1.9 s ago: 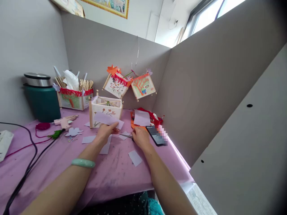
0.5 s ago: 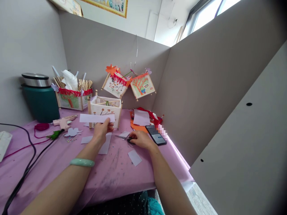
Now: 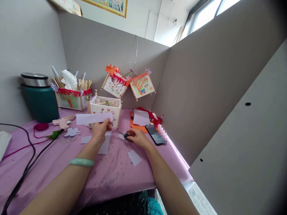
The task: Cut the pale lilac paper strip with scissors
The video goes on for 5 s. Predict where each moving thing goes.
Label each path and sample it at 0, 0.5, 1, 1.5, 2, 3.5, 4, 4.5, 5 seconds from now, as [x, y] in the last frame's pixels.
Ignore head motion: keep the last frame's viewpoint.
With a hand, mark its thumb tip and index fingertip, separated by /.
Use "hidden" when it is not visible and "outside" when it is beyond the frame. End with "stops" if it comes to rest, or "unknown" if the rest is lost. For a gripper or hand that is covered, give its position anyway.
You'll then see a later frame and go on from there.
pale lilac paper strip: [95, 118] [92, 118] [100, 114] [100, 119] [101, 119] [101, 119] [101, 119] [101, 119] [97, 119]
black-handled scissors: [124, 136] [127, 130] [122, 129] [119, 132] stops
left hand: [111, 118]/[109, 120] [110, 117]/[109, 119] [115, 116]/[115, 119] [115, 119]/[114, 122] [115, 120]/[115, 123] [115, 120]/[115, 122] [115, 121]/[115, 122] [115, 120]/[116, 122] [113, 119]/[113, 121]
right hand: [127, 138]/[125, 134] [125, 133]/[125, 126] [115, 127]/[115, 128] [114, 131]/[115, 131] [115, 131]/[115, 132] [115, 133]/[115, 131] stops

